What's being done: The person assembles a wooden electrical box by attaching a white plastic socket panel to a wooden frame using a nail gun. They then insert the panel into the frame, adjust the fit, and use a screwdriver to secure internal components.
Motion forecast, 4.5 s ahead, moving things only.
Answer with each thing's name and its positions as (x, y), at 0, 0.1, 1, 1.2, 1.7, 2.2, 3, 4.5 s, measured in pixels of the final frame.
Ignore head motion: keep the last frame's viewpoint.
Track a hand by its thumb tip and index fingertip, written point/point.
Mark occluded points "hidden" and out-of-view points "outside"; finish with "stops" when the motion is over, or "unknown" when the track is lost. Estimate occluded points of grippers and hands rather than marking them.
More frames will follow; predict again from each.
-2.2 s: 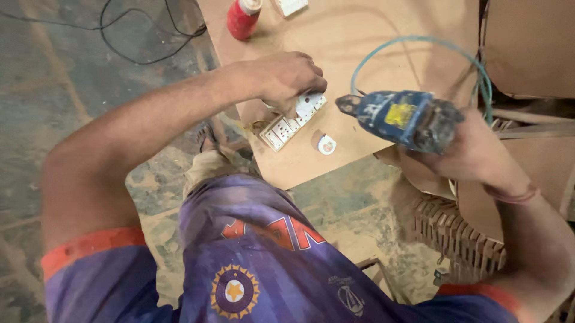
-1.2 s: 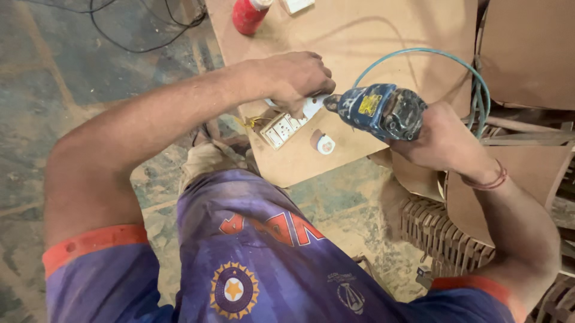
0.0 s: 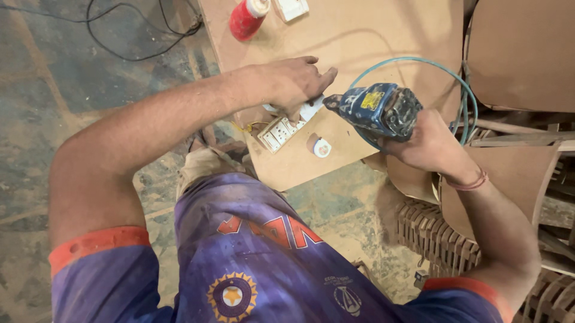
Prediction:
blue pneumatic nail gun: (376, 109) (372, 111) (367, 117) (374, 119) (367, 123) (366, 123) (368, 127) (390, 89)
wooden box frame with white laminate: (296, 108) (295, 107) (298, 107) (298, 106) (298, 105) (300, 105) (299, 105) (287, 115)
left hand: (288, 117)/(332, 65) (289, 117)/(331, 66) (303, 113)/(336, 68) (295, 120)/(326, 76) (297, 119)/(330, 75) (300, 119)/(321, 85) (301, 117)/(321, 85) (273, 134)/(282, 103)
right hand: (381, 144)/(380, 122) (380, 143)/(376, 124) (379, 146)/(374, 131) (380, 146)/(377, 126) (381, 152)/(377, 137) (381, 150)/(377, 138) (383, 154)/(380, 138) (278, 144)/(303, 102)

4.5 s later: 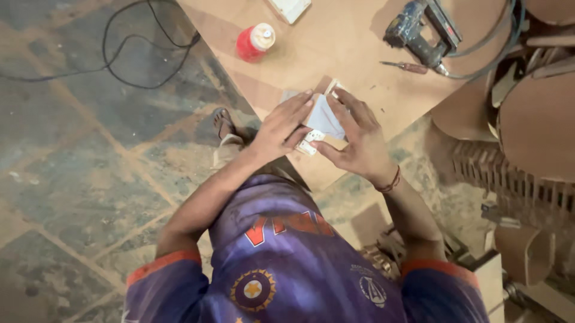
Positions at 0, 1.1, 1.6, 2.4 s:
wooden box frame with white laminate: (319, 112) (329, 110) (320, 95) (308, 70)
left hand: (309, 131)/(311, 101) (335, 113)/(340, 96) (310, 115)/(319, 95) (301, 87)/(306, 68)
right hand: (318, 144)/(333, 98) (354, 117)/(334, 96) (334, 122)/(342, 103) (318, 77)/(324, 61)

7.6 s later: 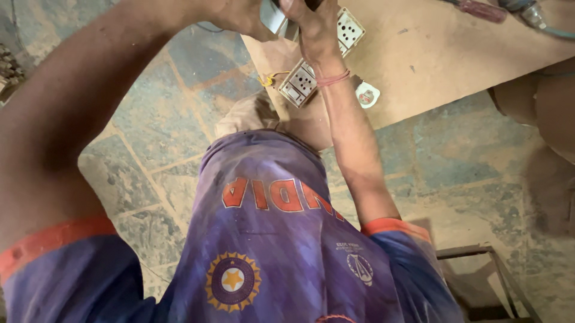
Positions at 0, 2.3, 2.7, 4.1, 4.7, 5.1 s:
blue pneumatic nail gun: (521, 6) (521, 6) outside outside outside outside
wooden box frame with white laminate: (280, 18) hidden hidden (324, 7) (334, 6) (340, 5)

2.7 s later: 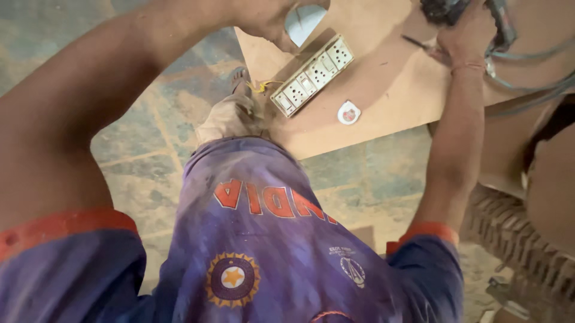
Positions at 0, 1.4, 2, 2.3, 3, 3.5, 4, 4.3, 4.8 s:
blue pneumatic nail gun: (467, 15) (393, 6) outside outside outside outside outside outside (392, 14)
wooden box frame with white laminate: hidden (316, 30) (323, 30) (328, 30) (331, 28) stops
right hand: (450, 18)/outside (430, 44)/(439, 30) (426, 35)/(417, 0) (415, 33)/outside (434, 33)/(427, 3) (422, 34)/outside (425, 32)/outside (430, 36)/(428, 10) (420, 53)/(413, 17)

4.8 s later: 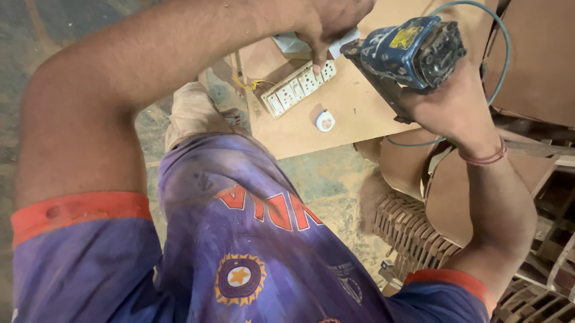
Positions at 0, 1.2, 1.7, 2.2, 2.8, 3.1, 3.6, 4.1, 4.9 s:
blue pneumatic nail gun: (404, 58) (400, 62) (414, 61) (408, 56) (418, 50) (428, 29) (403, 34) (402, 45) (402, 45)
wooden box frame with white laminate: (314, 44) (314, 42) (315, 42) (313, 44) (311, 45) (312, 42) (255, 55) (244, 75) (245, 92)
left hand: (320, 85)/(348, 40) (319, 91)/(369, 16) (314, 89)/(362, 16) (307, 81)/(355, 5) (309, 76)/outside (308, 68)/(327, 22) (192, 16)/(194, 17) (174, 24)/(195, 43) (190, 88)/(211, 34)
right hand: (401, 87)/(401, 59) (396, 91)/(398, 68) (403, 88)/(411, 66) (404, 85)/(403, 58) (401, 78)/(411, 53) (424, 49)/(436, 48) (382, 32)/(429, 4) (283, 120)/(310, 66) (270, 132)/(293, 99)

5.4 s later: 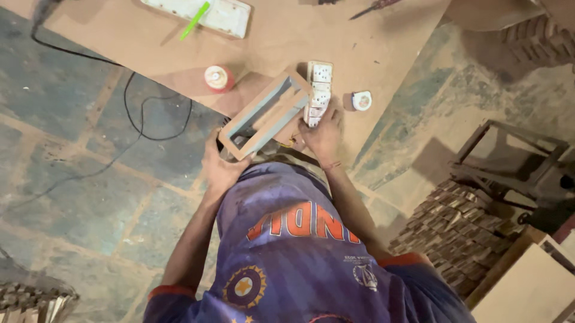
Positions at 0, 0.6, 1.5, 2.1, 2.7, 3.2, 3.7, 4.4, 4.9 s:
wooden box frame with white laminate: (265, 115) (282, 99) (297, 109) (299, 103) (289, 103) (294, 102) (291, 101) (289, 116) (288, 111)
white socket and switch panel: (317, 94) (325, 102) (299, 100) (301, 94) (285, 95) (290, 100) (284, 99) (292, 111) (297, 109)
left hand: (253, 152)/(218, 126) (275, 123)/(250, 79) (278, 127)/(270, 90) (278, 117)/(271, 85) (265, 123)/(251, 89) (270, 121)/(267, 88) (268, 119)/(260, 82) (273, 133)/(274, 100) (280, 127)/(284, 90)
right hand: (299, 119)/(335, 94) (345, 122)/(345, 89) (322, 108)/(349, 74) (323, 109)/(330, 96) (308, 96)/(305, 92) (326, 111)/(328, 95) (311, 117)/(321, 72) (311, 126)/(325, 90) (310, 124)/(325, 82)

